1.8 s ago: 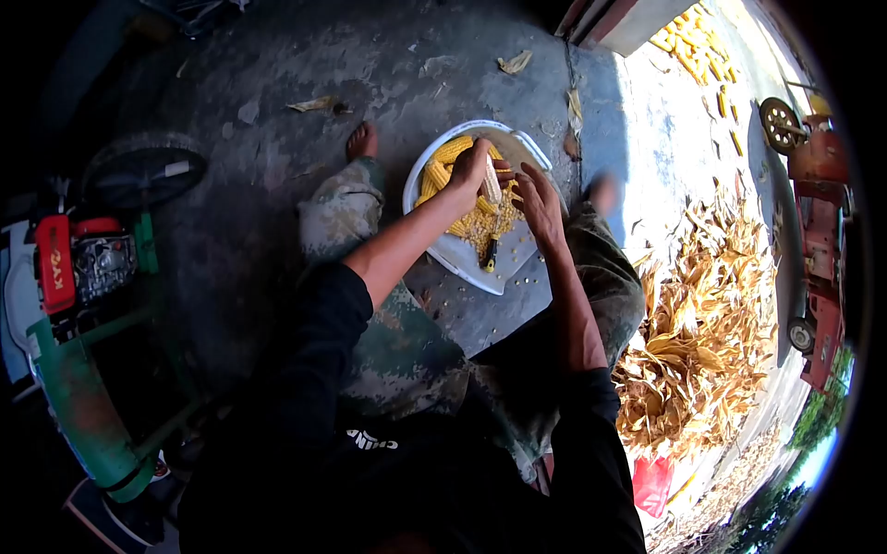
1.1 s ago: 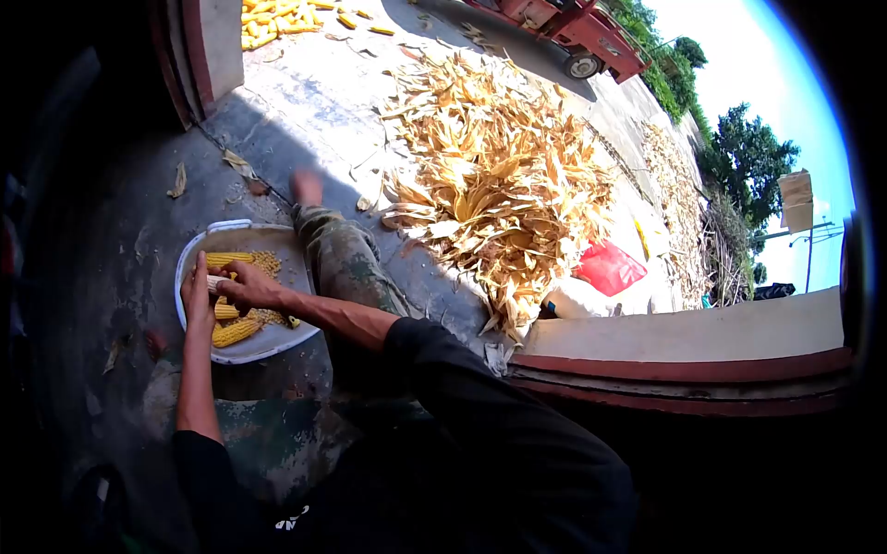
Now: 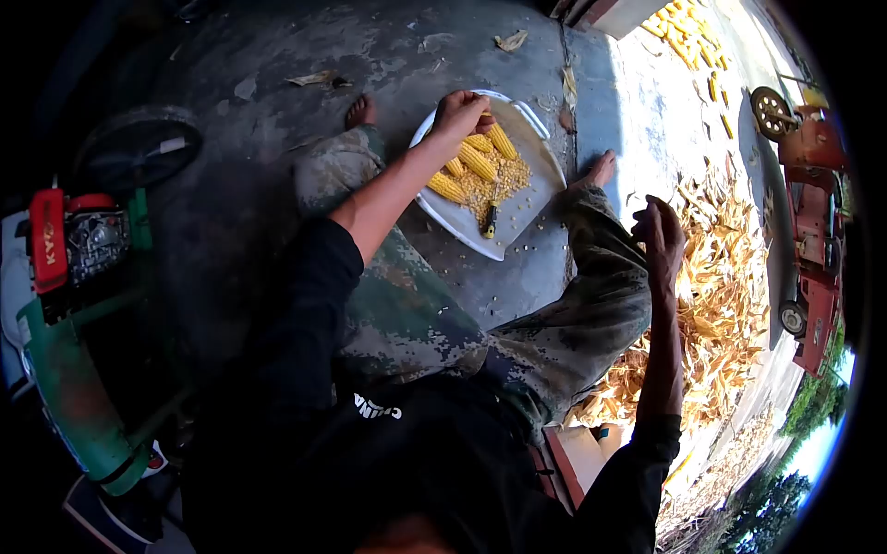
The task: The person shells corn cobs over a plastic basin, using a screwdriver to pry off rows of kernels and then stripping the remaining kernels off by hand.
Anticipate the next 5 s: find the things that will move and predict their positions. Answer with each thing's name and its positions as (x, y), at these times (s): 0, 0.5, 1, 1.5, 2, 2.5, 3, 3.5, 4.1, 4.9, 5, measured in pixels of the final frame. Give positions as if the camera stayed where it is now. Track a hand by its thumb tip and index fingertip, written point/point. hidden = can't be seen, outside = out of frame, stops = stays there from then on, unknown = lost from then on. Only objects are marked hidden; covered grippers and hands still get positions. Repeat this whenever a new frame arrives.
black and yellow screwdriver: (492, 213) (495, 209) (491, 210) (530, 188) (547, 180) (554, 179) (559, 195) (552, 196) (516, 241) (511, 235) (510, 235)
yellow corn cob: (453, 165) (453, 165) (453, 165) (446, 156) (450, 158) (483, 163) (520, 200) (497, 195) (472, 193) stops
left hand: (487, 98)/(484, 102) (464, 85)/(463, 90) (454, 148)/(445, 147) (451, 149)/(431, 147) (452, 136)/(433, 137) (481, 160)/(474, 156) (512, 237)/(513, 194) (502, 191)/(507, 199) (469, 179)/(484, 186) stops
right hand: (653, 209)/(648, 200) (483, 229)/(485, 228) (486, 222)/(492, 217) (555, 207)/(547, 206) (560, 202)/(549, 198) (552, 188)/(545, 200) (522, 225)/(526, 203) (536, 209)/(535, 207) (521, 256)/(524, 239) (519, 250)/(521, 237) (518, 246)/(520, 235)

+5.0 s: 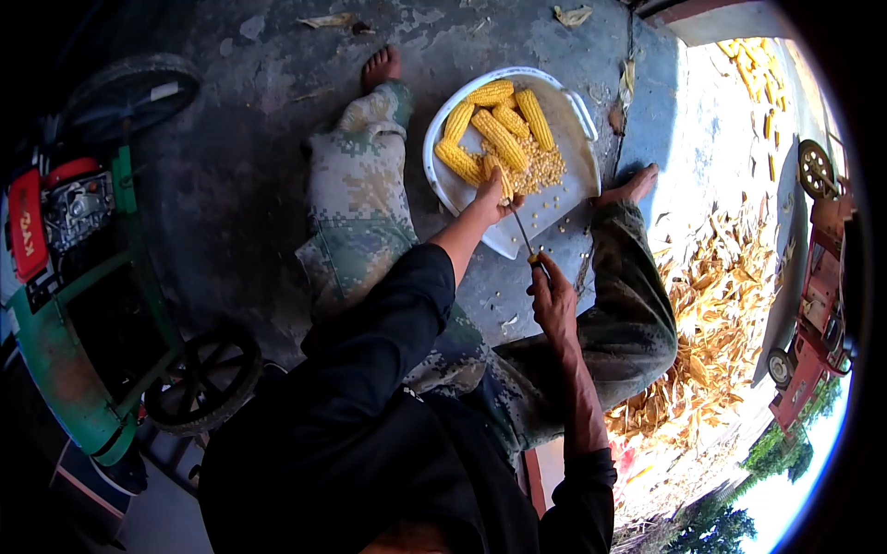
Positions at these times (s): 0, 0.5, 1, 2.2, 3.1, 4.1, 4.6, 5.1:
black and yellow screwdriver: (532, 258) (526, 249) (518, 228) (534, 202) (517, 222) (507, 204) (543, 177) (520, 206)
yellow corn cob: (498, 179) (495, 171) (493, 159) (488, 156) (490, 159) (490, 151) stops
left hand: (495, 166)/(512, 177) (494, 162)/(507, 177) (493, 148)/(501, 165) (489, 143)/(496, 161) (484, 149)/(503, 162) (483, 143)/(500, 160) (485, 137)/(497, 153) (480, 139)/(500, 151)
right hand: (538, 272)/(542, 255) (530, 258)/(529, 250) (527, 234)/(520, 226) (545, 203)/(537, 204) (524, 228)/(529, 220) (505, 216)/(510, 205) (554, 173)/(547, 181) (526, 213)/(526, 206)

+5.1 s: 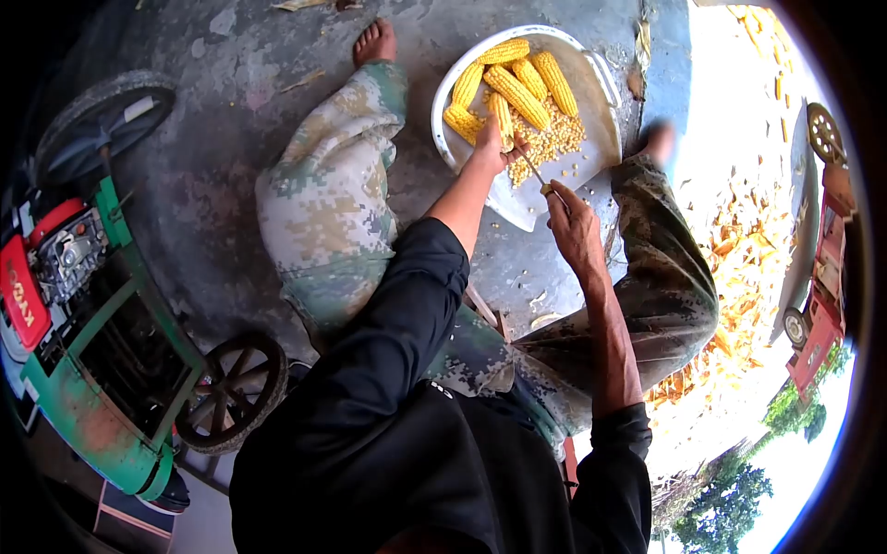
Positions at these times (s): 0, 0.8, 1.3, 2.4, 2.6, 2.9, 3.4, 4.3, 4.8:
black and yellow screwdriver: (546, 190) (535, 177) (545, 160) (534, 173) (529, 169) (520, 153) (544, 135) (563, 185) (542, 203)
yellow corn cob: (500, 122) (502, 122) (501, 120) (502, 125) (504, 125) (503, 123) (508, 136) (510, 155) (510, 172)
left hand: (491, 111)/(514, 123) (495, 112)/(511, 130) (494, 107)/(512, 127) (491, 111)/(509, 130) (497, 114)/(512, 132) (496, 110)/(513, 128) (495, 121)/(517, 137) (509, 137)/(520, 154) (509, 152)/(518, 173)
right hand: (555, 199)/(553, 188) (540, 185)/(540, 175) (552, 159)/(543, 161) (540, 181)/(540, 176) (536, 177)/(536, 166) (523, 160)/(526, 153) (549, 137)/(544, 136) (568, 192)/(566, 177) (549, 208)/(548, 198)

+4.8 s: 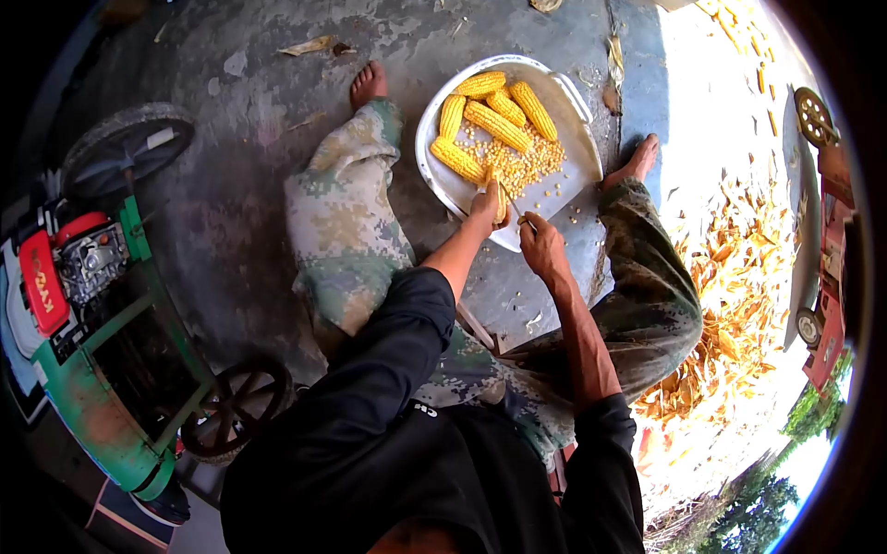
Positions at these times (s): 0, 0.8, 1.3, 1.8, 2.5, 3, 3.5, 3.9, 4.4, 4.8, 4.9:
black and yellow screwdriver: (521, 220) (550, 160) (549, 185) stops
yellow corn cob: (496, 197) (501, 190) (531, 171) (552, 145) (559, 128) (557, 144) (545, 138) (544, 143) (543, 147) (535, 151) (533, 150)
left hand: (494, 178)/(504, 197) (497, 175)/(509, 192) (550, 156)/(548, 166) (576, 127)/(580, 148) (592, 137)/(579, 121) (590, 129)/(581, 132) (570, 134)/(554, 126) (569, 138)/(554, 128) (580, 129)/(571, 134) (565, 133)/(552, 132) (563, 132)/(552, 131)
right hand: (527, 223)/(528, 215) (545, 175)/(558, 157) (579, 126)/(555, 133) (609, 122)/(584, 123) (598, 124)/(581, 106) (609, 102)/(582, 114) (594, 111)/(564, 116) (588, 118)/(564, 125) (594, 109)/(566, 122) (581, 124)/(561, 139) (582, 124)/(562, 139)

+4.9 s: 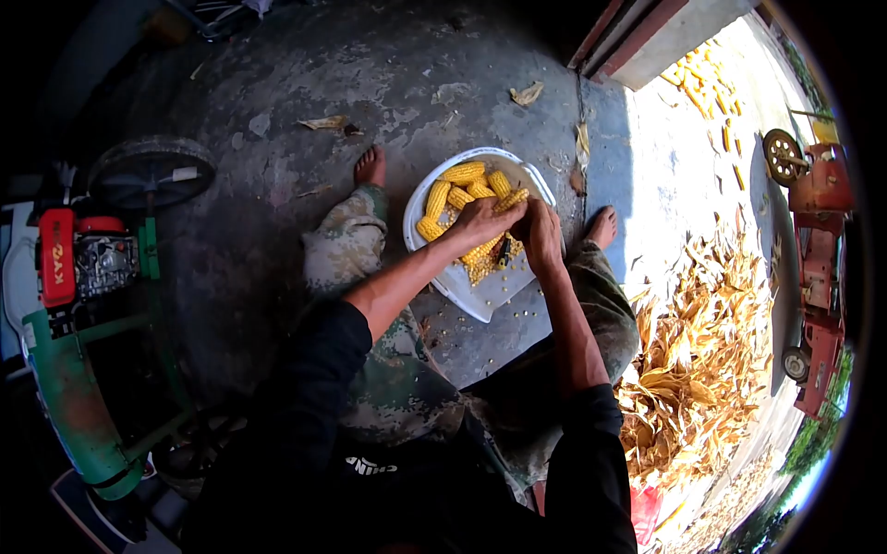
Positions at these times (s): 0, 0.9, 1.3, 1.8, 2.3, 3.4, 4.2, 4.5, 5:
yellow corn cob: (496, 224) (488, 197) (492, 192) (509, 195) (500, 198) (494, 194) (484, 194) (487, 199) (495, 203)
left hand: (520, 208)/(513, 209) (508, 190)/(482, 169) (500, 158)/(508, 178) (522, 177)/(522, 177) (522, 176)/(509, 176) (501, 164)/(492, 171) (492, 167)/(477, 176) (491, 168)/(479, 178) (499, 174)/(493, 181)
right hand: (534, 201)/(519, 214) (536, 192)/(524, 180) (528, 201)/(498, 213) (531, 191)/(513, 204) (528, 193)/(511, 217) (515, 195)/(503, 215) (505, 196)/(489, 218) (512, 199)/(490, 224) (513, 195)/(491, 222)

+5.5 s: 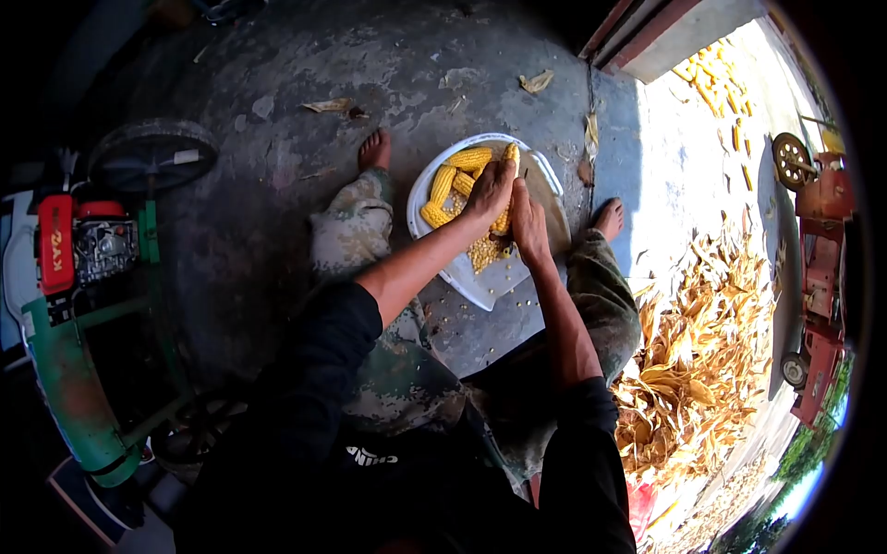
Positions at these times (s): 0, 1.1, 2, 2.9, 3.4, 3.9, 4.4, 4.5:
yellow corn cob: (506, 188) (498, 178) (494, 178) (493, 173) (490, 176) (499, 178) stops
left hand: (513, 160)/(508, 162) (496, 145)/(494, 154) (499, 152)/(485, 156) (502, 150)/(495, 157) (506, 158)/(492, 165) (508, 147)/(500, 158) stops
right hand: (522, 182)/(508, 208) (527, 184)/(497, 206) (524, 183)/(493, 197) (514, 183)/(496, 207) (508, 190)/(499, 201) (517, 179)/(497, 210) (520, 186)/(510, 209) (523, 182)/(507, 208)

